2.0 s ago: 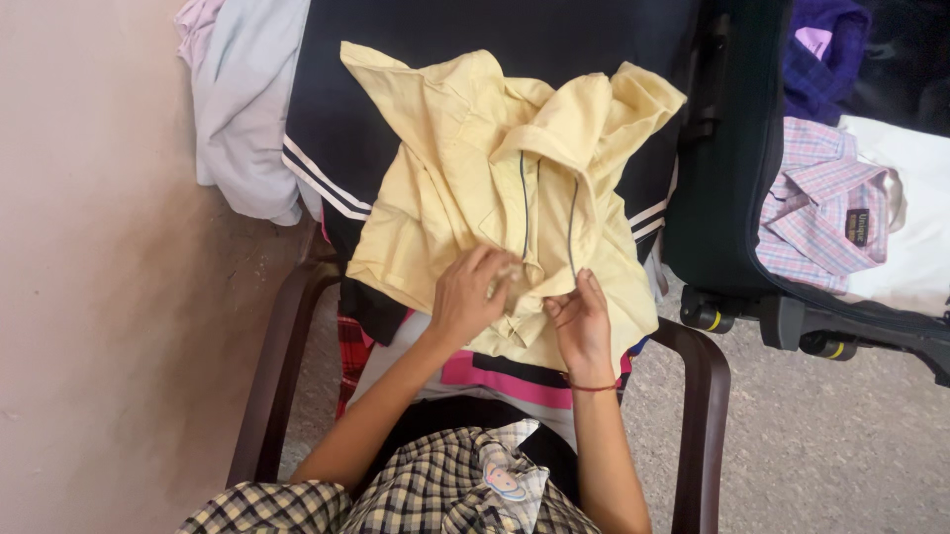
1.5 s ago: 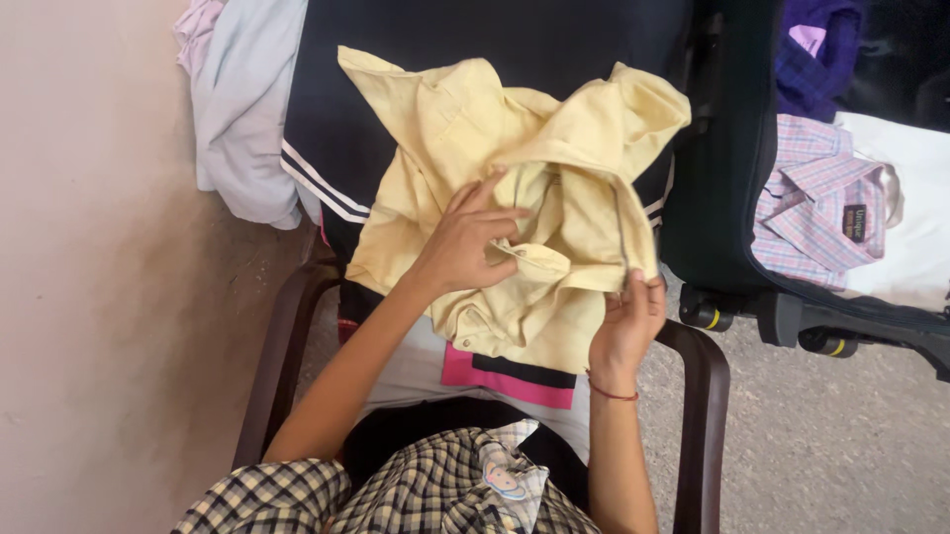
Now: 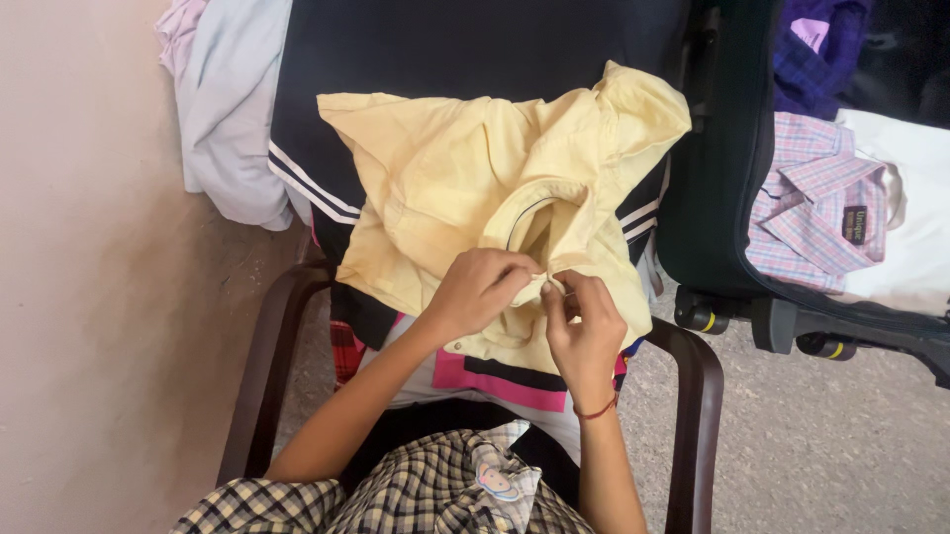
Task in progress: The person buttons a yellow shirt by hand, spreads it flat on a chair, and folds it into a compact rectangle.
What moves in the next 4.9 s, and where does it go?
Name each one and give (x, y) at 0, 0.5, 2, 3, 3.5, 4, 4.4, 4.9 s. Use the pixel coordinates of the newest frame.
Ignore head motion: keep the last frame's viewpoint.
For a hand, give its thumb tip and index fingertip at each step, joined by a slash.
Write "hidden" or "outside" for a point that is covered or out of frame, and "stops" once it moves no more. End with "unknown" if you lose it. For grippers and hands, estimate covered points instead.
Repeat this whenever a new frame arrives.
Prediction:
yellow button-up shirt: (502, 200) (499, 199) (504, 203) (503, 207) (505, 208) (510, 206) (508, 212) (520, 220)
left hand: (526, 271)/(532, 270) (534, 295)/(548, 277) (541, 286)/(538, 300) (541, 294)/(546, 271) (542, 286)/(544, 231) (450, 179)/(466, 148) (452, 192)/(461, 134) (466, 237)/(475, 207)
right hand: (548, 286)/(560, 278) (568, 292)/(567, 280) (550, 317)/(552, 295) (561, 326)/(558, 301) (572, 309)/(567, 296) (533, 309)/(531, 285) (639, 300)/(629, 279) (615, 314)/(616, 304)

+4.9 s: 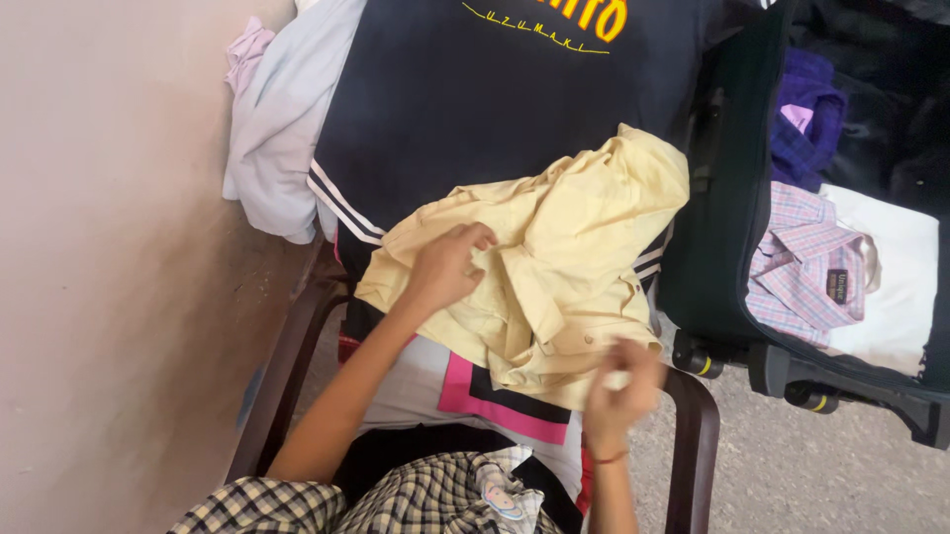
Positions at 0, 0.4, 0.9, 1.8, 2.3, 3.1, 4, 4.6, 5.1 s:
yellow button-up shirt: (531, 260) (533, 264) (540, 270) (587, 246) (553, 266) (545, 273) (512, 273) (532, 321) (523, 294)
left hand: (480, 272)/(490, 245) (512, 227)/(528, 198) (535, 189)/(555, 170) (482, 134)/(471, 65) (461, 271)/(467, 235) (385, 166)/(390, 146) (409, 215)/(416, 219) (421, 265)/(471, 260) (410, 186)/(438, 171)
right hand: (614, 353)/(617, 343) (552, 347)/(557, 308) (583, 327)/(596, 306) (880, 223)/(845, 199) (770, 252)/(787, 252) (655, 279)/(667, 269) (636, 241)/(618, 230) (673, 296)/(651, 267) (711, 240)/(686, 215)

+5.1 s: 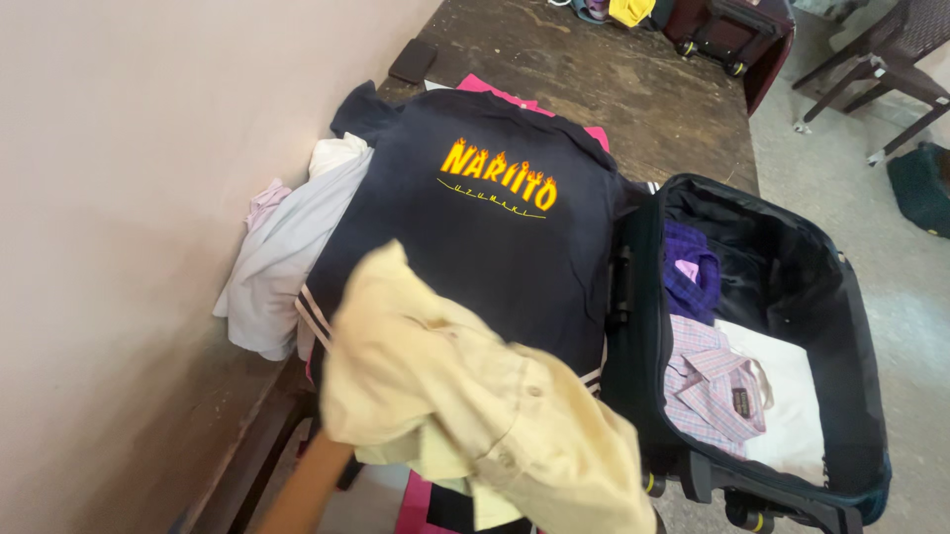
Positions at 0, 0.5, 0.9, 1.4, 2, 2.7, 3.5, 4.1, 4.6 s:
yellow button-up shirt: (475, 408) (515, 432) (424, 441) (471, 227) (475, 234) (461, 256) (456, 273) stops
left hand: (383, 316)/(405, 307) (373, 221)/(355, 198) (386, 215)/(368, 187) (392, 183)/(378, 152) (351, 288)/(334, 283) (282, 291)/(278, 290) (262, 374)/(240, 368) (396, 291)/(370, 264) (340, 303)/(284, 278)
right hand: (616, 355)/(598, 338) (630, 247)/(629, 236) (617, 226)/(629, 211) (594, 227)/(631, 192) (571, 355)/(590, 351) (619, 411)/(611, 406) (585, 465)/(594, 455) (596, 458)/(598, 454) (568, 435)/(570, 441)

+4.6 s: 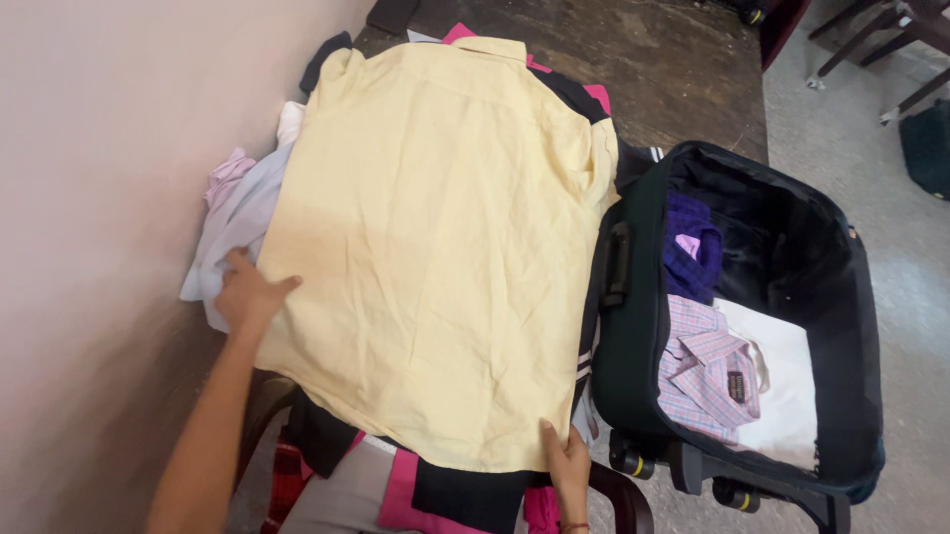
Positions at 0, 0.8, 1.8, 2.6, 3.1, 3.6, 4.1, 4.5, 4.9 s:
yellow button-up shirt: (438, 252) (429, 258) (424, 244) (423, 239) (416, 238) stops
left hand: (303, 283)/(239, 254) (246, 333)/(228, 298) (437, 281)/(431, 246) (435, 280)/(429, 247) stops
right hand: (547, 424)/(550, 428) (543, 453)/(553, 444) (597, 192)/(611, 178) (630, 194)/(632, 193) (498, 196)/(501, 161) (559, 160)/(571, 171) (574, 159)/(578, 155) (560, 157)/(561, 146) (534, 168)/(545, 161)

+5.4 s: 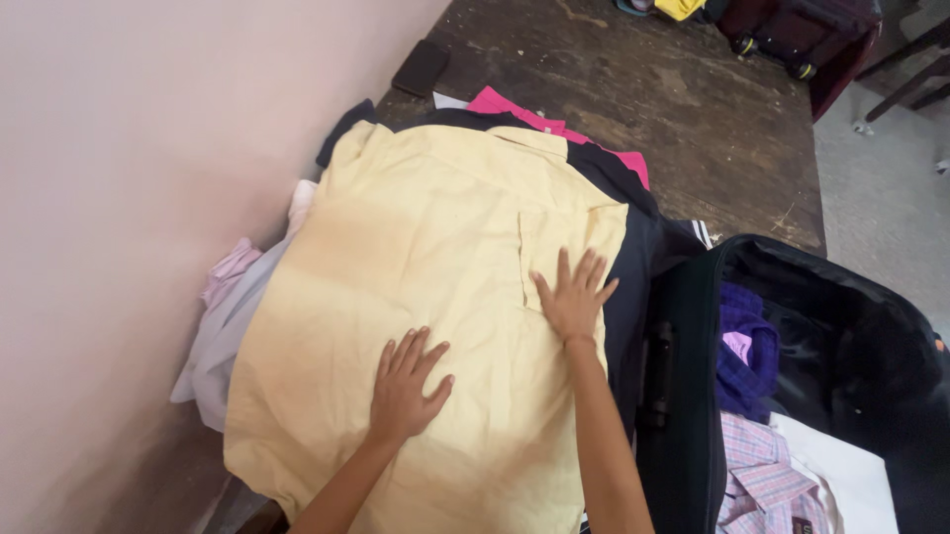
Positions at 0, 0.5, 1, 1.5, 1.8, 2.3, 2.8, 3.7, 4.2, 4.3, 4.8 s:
yellow button-up shirt: (430, 326) (428, 341) (431, 344) (428, 330) (430, 330) (425, 333) (434, 341) (432, 350) (444, 371) (448, 376) (454, 364)
left hand: (450, 378)/(444, 343) (445, 372)/(439, 338) (442, 352)/(436, 320) (326, 167)/(314, 188) (332, 172)/(329, 193) (299, 147)/(310, 153) (432, 270)/(433, 251) (414, 336)/(402, 292) (374, 432)/(368, 391) (330, 402)/(319, 394) (273, 421)/(260, 422)
right hand: (532, 278)/(567, 248) (482, 415)/(507, 375) (501, 388)/(513, 381) (498, 395)/(512, 390) (498, 393)/(510, 389) (496, 394)/(510, 391) (497, 399)/(511, 396) (502, 389)/(516, 381) (496, 512)/(516, 476) outside/(529, 507) outside

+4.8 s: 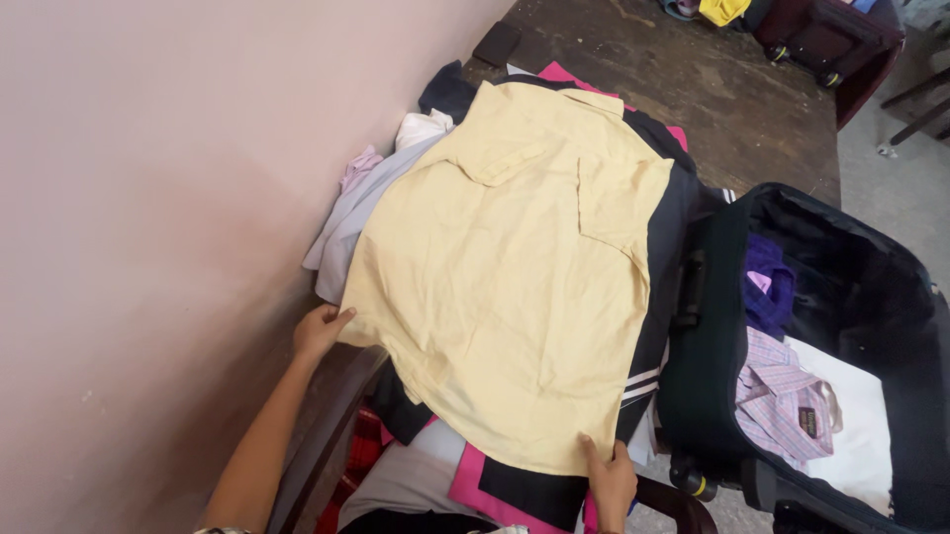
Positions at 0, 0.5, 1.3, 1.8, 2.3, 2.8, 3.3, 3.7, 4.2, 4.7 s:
yellow button-up shirt: (509, 274) (514, 289) (500, 292) (505, 274) (532, 276) (533, 289) (531, 277) (537, 273) (533, 290) (530, 299)
left hand: (359, 310)/(344, 317) (301, 275)/(311, 286) (319, 333)/(315, 347) (337, 336)/(327, 352) unknown
right hand: (586, 438)/(603, 447) (664, 448)/(658, 441) (637, 467)/(658, 454) (505, 196)/(509, 191) (445, 179)/(463, 170) (519, 211)/(526, 203) (524, 204)/(539, 182) (485, 285)/(508, 261) (453, 428)/(485, 388) (578, 442)/(605, 420)

